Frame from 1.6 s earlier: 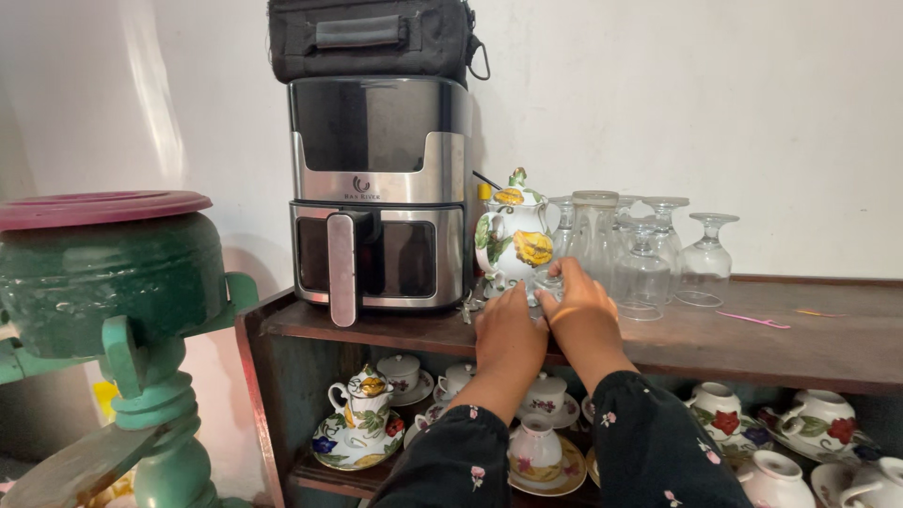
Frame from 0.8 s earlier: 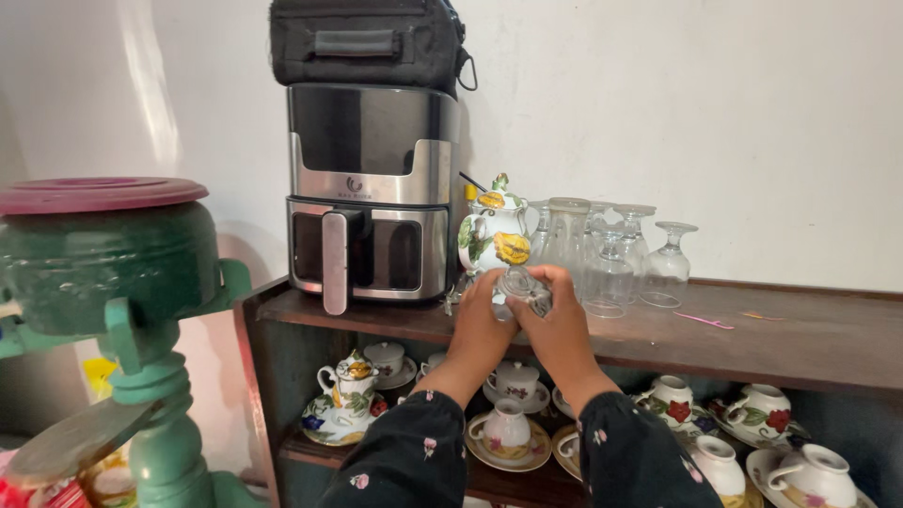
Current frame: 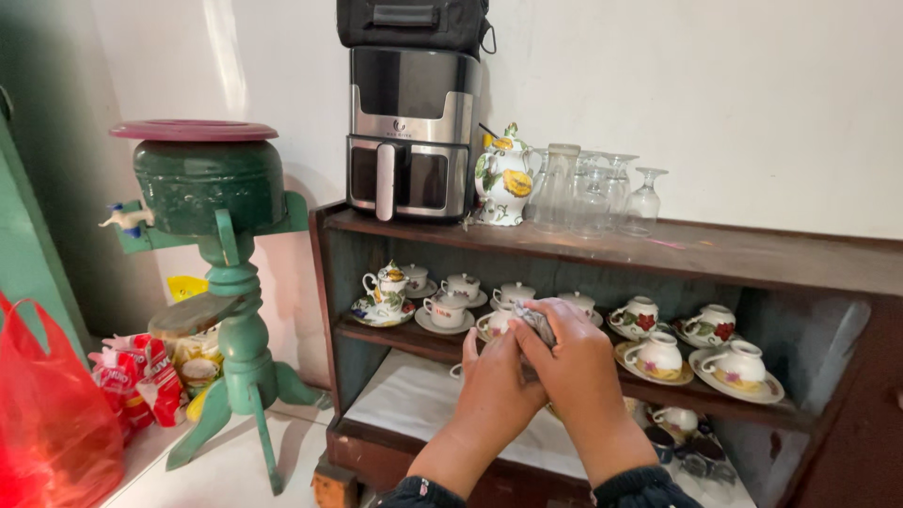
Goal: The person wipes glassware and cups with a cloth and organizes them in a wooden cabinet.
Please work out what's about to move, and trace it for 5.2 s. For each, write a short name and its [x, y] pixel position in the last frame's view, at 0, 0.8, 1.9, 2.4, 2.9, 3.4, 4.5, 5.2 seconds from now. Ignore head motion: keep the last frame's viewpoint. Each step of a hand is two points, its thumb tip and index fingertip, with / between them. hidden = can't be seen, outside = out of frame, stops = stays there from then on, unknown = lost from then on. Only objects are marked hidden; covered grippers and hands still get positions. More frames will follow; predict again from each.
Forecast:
small clear shot glass: [519, 339] [526, 368] [526, 391] [530, 393] [528, 393] [523, 393] [537, 393] [523, 398]
grey wiping cloth: [536, 325] [589, 363] [547, 365] [544, 369] [540, 369] [543, 369] [564, 415] [560, 420]
left hand: [554, 377]/[536, 338] [556, 377]/[541, 372] [522, 366]/[542, 360] [510, 356]/[539, 357] [513, 357]/[530, 358] [516, 364]/[526, 366] [501, 359]/[540, 361] [493, 354]/[533, 367]
right hand: [515, 326]/[529, 304] [614, 340]/[594, 349] [546, 394]/[560, 347] [547, 394]/[556, 349] [546, 391]/[543, 351] [546, 397]/[548, 356] [543, 419]/[565, 390] [542, 433]/[558, 420]

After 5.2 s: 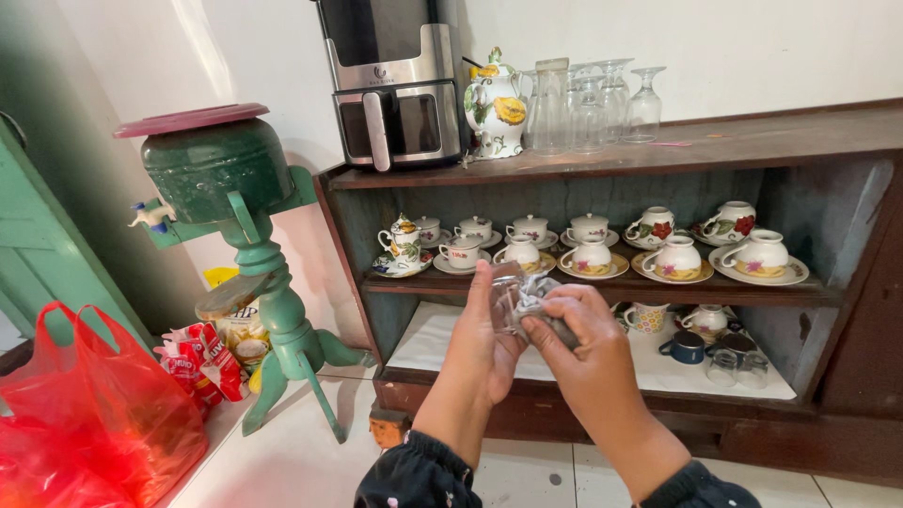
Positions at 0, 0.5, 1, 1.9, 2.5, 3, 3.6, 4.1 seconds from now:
small clear shot glass: [511, 296] [528, 321] [524, 316] [526, 326] [538, 332] [578, 322] [632, 356] [668, 360]
grey wiping cloth: [545, 308] [542, 287] [550, 282] [532, 281] [566, 342] [615, 362] [661, 368] [686, 375]
left hand: [478, 263]/[520, 270] [501, 277]/[534, 276] [499, 276]/[544, 276] [508, 287]/[540, 284] [514, 296]/[543, 298] [595, 312]/[581, 303] [648, 361]/[635, 345] [680, 363]/[668, 348]
right hand: [529, 321]/[544, 309] [542, 304]/[547, 288] [538, 293]/[537, 280] [529, 294]/[532, 273] [554, 326]/[557, 340] [626, 332]/[617, 329] [647, 376]/[666, 343] [677, 369]/[686, 382]

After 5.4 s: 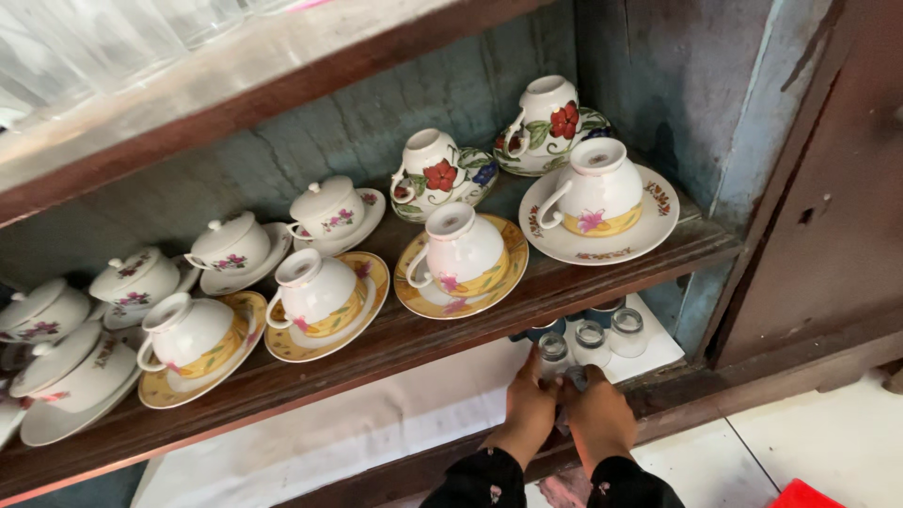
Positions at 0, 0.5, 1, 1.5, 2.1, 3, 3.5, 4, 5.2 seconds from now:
small clear shot glass: [553, 356] [568, 372] stops
grey wiping cloth: [574, 384] [574, 400] [440, 434] outside outside outside hidden hidden hidden
left hand: [556, 382]/[535, 345] [533, 425]/[517, 398] [410, 478]/[409, 441] outside outside outside outside unknown
right hand: [561, 379]/[581, 378] [554, 420]/[562, 398] [418, 446]/[449, 412] outside/[31, 314] outside outside unknown

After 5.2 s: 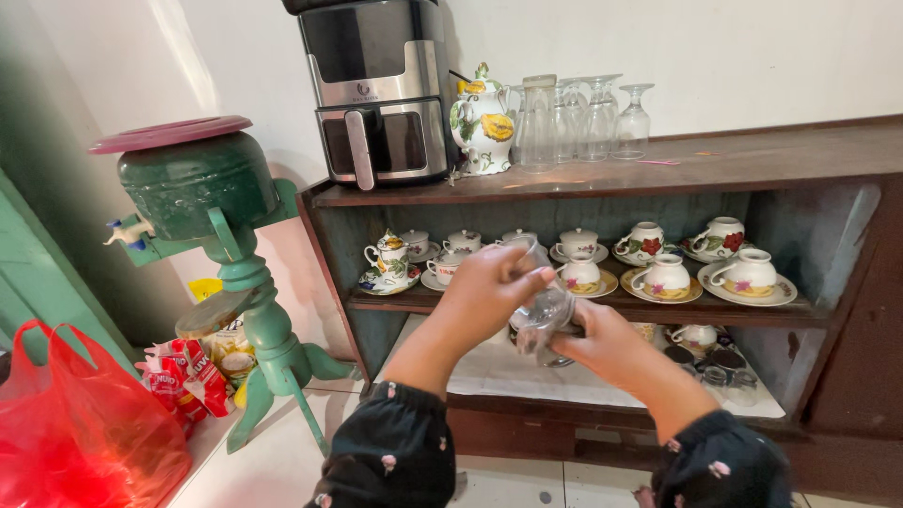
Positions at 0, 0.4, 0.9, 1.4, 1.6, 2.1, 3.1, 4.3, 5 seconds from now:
grey wiping cloth: [543, 336] [541, 342] [541, 345] [569, 300] [556, 303] [570, 288] [596, 269] hidden [555, 327]
clear stemmed glass: [539, 303] [542, 313] [553, 300] [567, 261] [539, 263] [553, 277] [560, 293] [562, 324] [528, 305]
left hand: [550, 275]/[526, 280] [567, 258]/[533, 272] [551, 236]/[545, 234] [532, 293]/[551, 276] [529, 295]/[539, 271] [562, 323]/[555, 294] [587, 353]/[567, 325] [585, 364]/[593, 370] [550, 337]/[561, 320]
right hand: [553, 346]/[542, 327] [531, 350]/[523, 330] [549, 354]/[519, 337] [554, 304]/[550, 300] [559, 308]/[561, 289] [565, 303]/[595, 248] [547, 282]/[594, 241] [623, 253]/[533, 283] [535, 337]/[569, 296]

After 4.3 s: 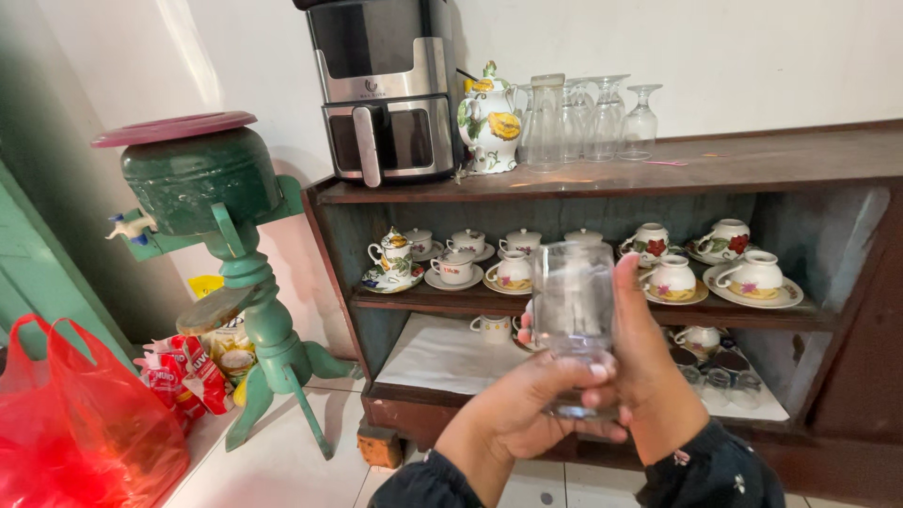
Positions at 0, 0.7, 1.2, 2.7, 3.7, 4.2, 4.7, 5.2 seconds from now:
grey wiping cloth: hidden [565, 325] [551, 364] [530, 416] [556, 412] [598, 370] [639, 363] [629, 348]
clear stemmed glass: [573, 322] [537, 303] [522, 314] [518, 396] [537, 404] [592, 372] [632, 367] [620, 358]
left hand: [597, 363]/[606, 369] [558, 336]/[569, 319] [528, 337]/[550, 339] [523, 377]/[555, 376] [543, 390]/[577, 398] [580, 372]/[606, 388] [597, 397]/[589, 389] [616, 393]/[599, 368]
right hand: [638, 250]/[543, 281] [545, 335]/[579, 294] [533, 376]/[556, 353] [527, 433]/[527, 386] [550, 435]/[547, 374] [584, 384]/[598, 347] [624, 366]/[648, 349] [615, 351]/[639, 334]

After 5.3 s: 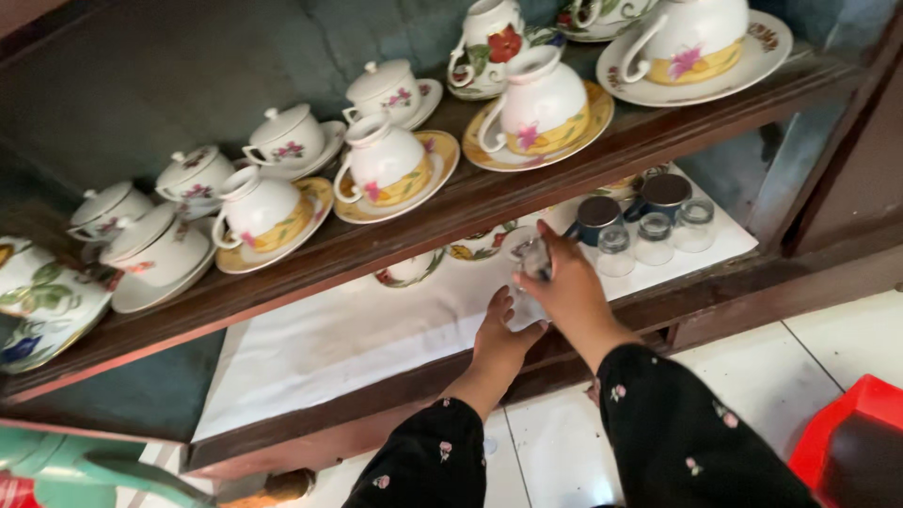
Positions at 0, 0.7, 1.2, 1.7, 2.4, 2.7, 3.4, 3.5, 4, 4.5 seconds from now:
grey wiping cloth: [538, 260] [569, 310] [559, 306] [559, 309] [556, 308] [557, 311] [558, 322] [548, 327] outside outside
clear stemmed glass: [526, 279] [547, 260] [546, 256] [549, 253] [546, 254] [544, 256] [536, 253] [536, 253] [536, 253] hidden
left hand: [546, 327]/[505, 288] [549, 300]/[509, 261] [533, 295]/[502, 259] [535, 309]/[521, 267] [537, 312]/[519, 271] [536, 314]/[518, 270] [504, 345]/[496, 304] [502, 345]/[494, 302] [279, 11]/outside outside
right hand: [519, 277]/[547, 223] [572, 320]/[573, 291] [564, 319]/[563, 281] [562, 322]/[559, 277] [563, 320]/[559, 277] [561, 322]/[559, 280] [551, 332]/[552, 293] [545, 335]/[545, 294] [377, 27]/outside outside

